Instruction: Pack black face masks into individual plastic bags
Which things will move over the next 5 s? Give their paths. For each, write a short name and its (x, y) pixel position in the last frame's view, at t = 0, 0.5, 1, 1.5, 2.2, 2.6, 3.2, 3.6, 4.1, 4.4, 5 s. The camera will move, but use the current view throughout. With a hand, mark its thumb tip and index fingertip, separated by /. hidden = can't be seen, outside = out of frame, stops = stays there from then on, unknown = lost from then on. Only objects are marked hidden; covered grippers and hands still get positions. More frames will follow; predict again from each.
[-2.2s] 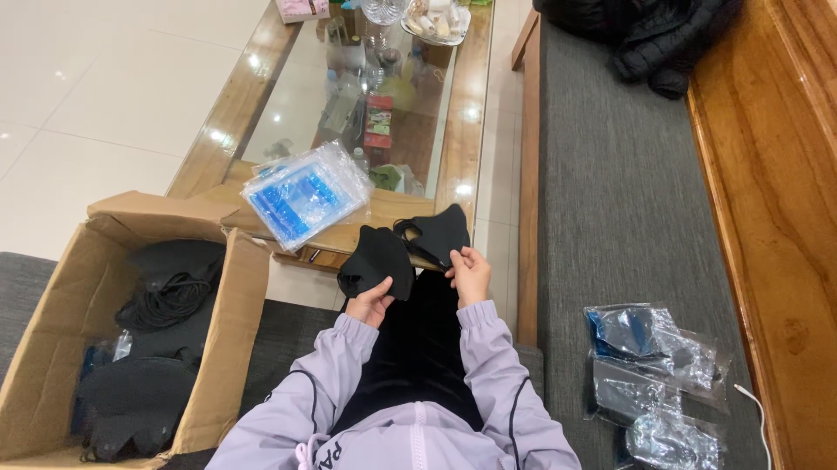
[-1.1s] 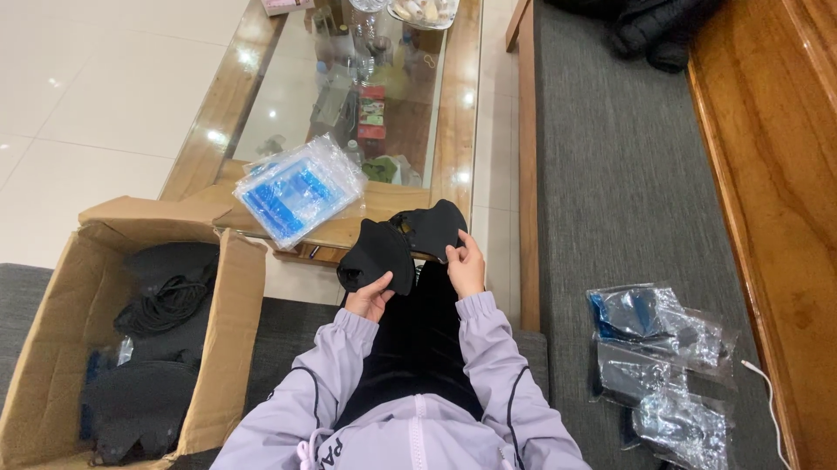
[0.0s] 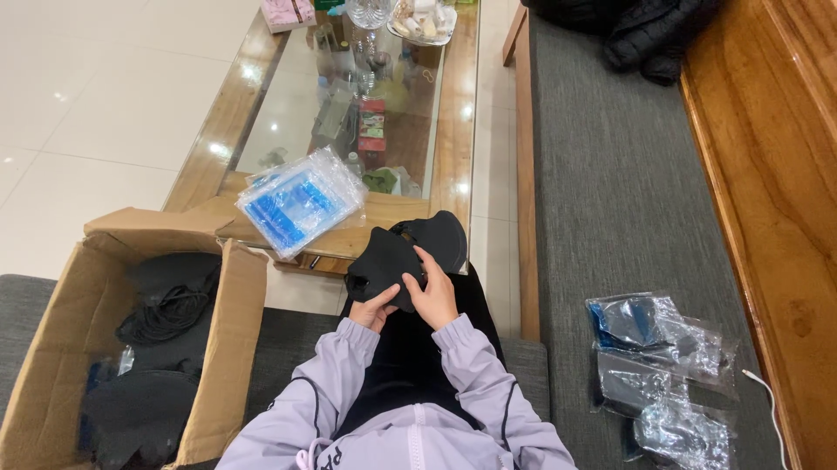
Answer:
black face mask: hidden hidden (392, 275) (384, 266) (440, 237) stops
left hand: (398, 288)/(384, 269) (415, 296)/(395, 269) (414, 297)/(394, 271) (403, 289)/(388, 270) (393, 288)/(384, 275) (396, 291)/(384, 273) (401, 286)/(389, 269) (407, 292)/(391, 271) (415, 298)/(401, 275) (415, 295)/(399, 272) (405, 288)/(390, 268)
right hand: (405, 275)/(415, 244) (410, 268)/(410, 240) (404, 268)/(406, 265) (411, 271)/(410, 263) (452, 257)/(459, 247) (453, 257)/(464, 242) (404, 263)/(415, 242) (407, 274)/(419, 239) (415, 263)/(414, 255) (405, 270)/(405, 263) (405, 276)/(403, 268)

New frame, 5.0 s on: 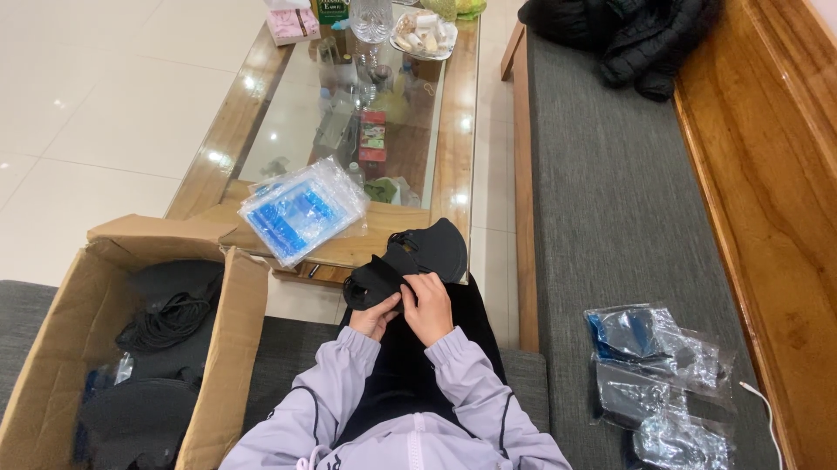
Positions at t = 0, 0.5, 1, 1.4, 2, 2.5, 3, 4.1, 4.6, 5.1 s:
stack of black face masks: (370, 289) (379, 281) (379, 279) (380, 278) (380, 278) (384, 278) (383, 285) (368, 291) (373, 284) (374, 279)
black face mask: (388, 273) (429, 243) (436, 247) (438, 246) (437, 246) (438, 246) (444, 246) (444, 246) (444, 246) hidden
black face mask: hidden hidden hidden hidden hidden hidden hidden (391, 270) (389, 269) (436, 247)
right hand: (403, 285)/(401, 277) (441, 259)/(441, 256) (449, 259)/(461, 249) (451, 260)/(464, 245) (448, 260)/(458, 242) (450, 258)/(461, 242) (402, 273)/(416, 242) (398, 289)/(396, 280) (413, 270)/(414, 261) (447, 260)/(455, 253)

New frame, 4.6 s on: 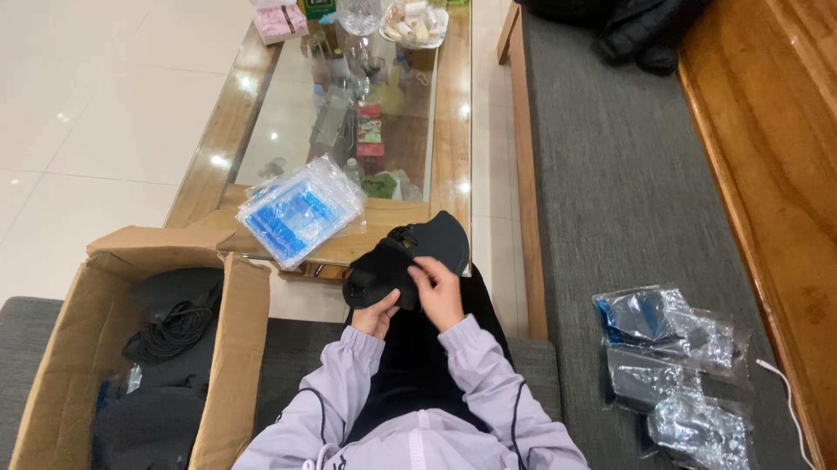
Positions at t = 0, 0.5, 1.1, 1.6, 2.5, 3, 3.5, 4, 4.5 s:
stack of black face masks: (373, 283) (374, 278) (379, 283) (382, 282) (383, 284) (386, 291) (383, 297) (365, 288) (376, 286)
black face mask: (386, 268) (434, 242) stops
black face mask: hidden hidden hidden hidden hidden hidden (390, 290) (383, 266) (408, 246)
left hand: (399, 291)/(388, 275) (389, 291)/(379, 280) (399, 300)/(383, 279) (401, 297)/(384, 276) (398, 296)/(384, 279) (412, 302)/(397, 284) (418, 307)/(404, 296) (396, 289)/(383, 276) (393, 297)/(387, 289)
right hand: (411, 268)/(411, 258) (446, 255)/(454, 247) (442, 258)/(450, 243) (442, 256)/(448, 242) (443, 256)/(450, 241) (412, 266)/(420, 243) (406, 274)/(400, 269) (394, 290)/(391, 284) (433, 262)/(435, 256)

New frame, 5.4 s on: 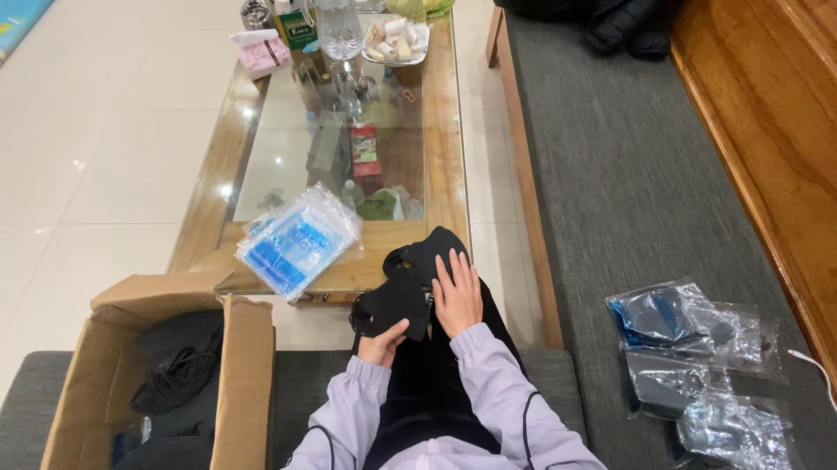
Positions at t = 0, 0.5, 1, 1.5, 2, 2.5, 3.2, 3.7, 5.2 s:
black face mask: hidden hidden hidden hidden (393, 306) (393, 299) (436, 257) (435, 256) (442, 257)
left hand: (411, 322)/(396, 306) (420, 321)/(404, 307) (416, 317)/(417, 305) (422, 325)/(414, 308) (414, 317)/(406, 300) (421, 315)/(396, 299) (396, 316)/(390, 306) (399, 318)/(401, 308) (421, 327)/(413, 311)
right hand: (434, 280)/(436, 256) (434, 279)/(436, 254) (442, 280)/(443, 254) (412, 297)/(409, 277) (411, 307)/(409, 296) (418, 303)/(415, 296) (449, 270)/(461, 255) (439, 277)/(448, 256) (416, 301)/(409, 292)

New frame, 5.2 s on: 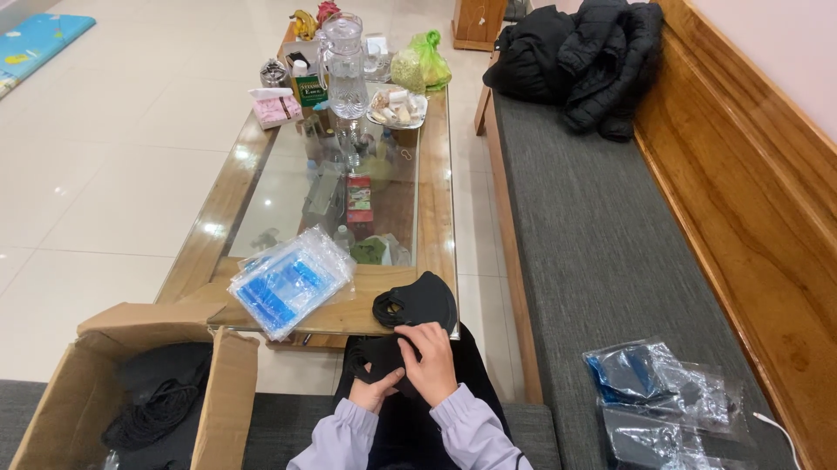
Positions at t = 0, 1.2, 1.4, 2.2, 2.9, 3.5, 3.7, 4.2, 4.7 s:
stack of black face masks: (377, 359) (367, 349) (367, 341) (372, 342) (377, 342) (381, 345) (382, 351) (372, 355) (366, 347)
black face mask: (386, 352) (386, 330) (416, 292) (423, 295) stops
black face mask: hidden hidden hidden hidden hidden hidden hidden (378, 346) (379, 328)
left hand: (403, 369)/(395, 353) (391, 351)/(379, 341) (382, 352)/(378, 345) (388, 351)/(375, 336) (391, 350)/(380, 336) (405, 360)/(393, 346) (411, 363)/(399, 349) (413, 359)/(401, 352) (397, 355)/(382, 340)
right hand: (402, 339)/(395, 330) (410, 323)/(407, 320) (433, 304)/(435, 301) (429, 310)/(431, 288) (424, 312)/(429, 288) (401, 342)/(409, 306) (401, 333)/(404, 305) (395, 339)/(391, 333) (397, 344)/(393, 339)

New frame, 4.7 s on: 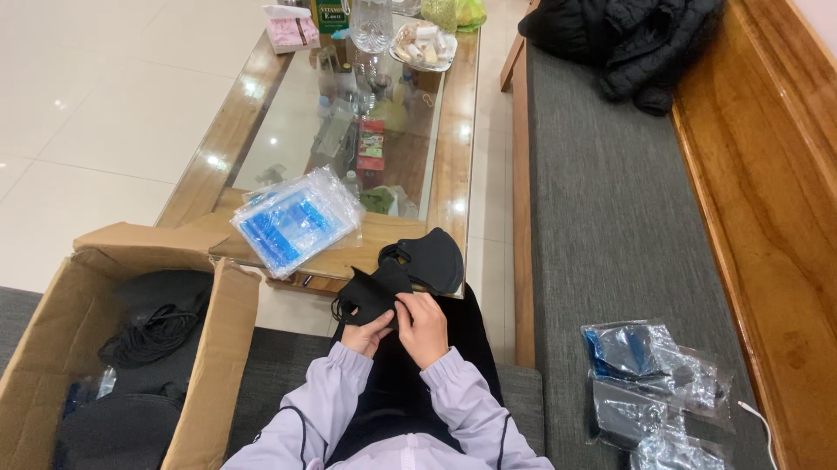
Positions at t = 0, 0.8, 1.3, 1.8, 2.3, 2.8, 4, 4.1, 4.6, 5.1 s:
stack of black face masks: (365, 300) (369, 294) (373, 294) (374, 295) (376, 296) (383, 302) (369, 308) (366, 305) (371, 305) (372, 296)
black face mask: (381, 283) (433, 255) (437, 256) (433, 256) (432, 256) (439, 260) (439, 260) (439, 260) (439, 260) hidden
black face mask: hidden hidden hidden hidden hidden hidden (392, 287) (388, 285) (385, 296) (433, 259)
right hand: (398, 302)/(395, 296) (445, 273)/(447, 268) (455, 272)/(467, 259) (434, 278)/(441, 254) (432, 278)/(439, 254) (421, 280)/(426, 254) (398, 304)/(395, 297) (394, 306)/(392, 300) (409, 296)/(403, 290) (449, 271)/(455, 265)

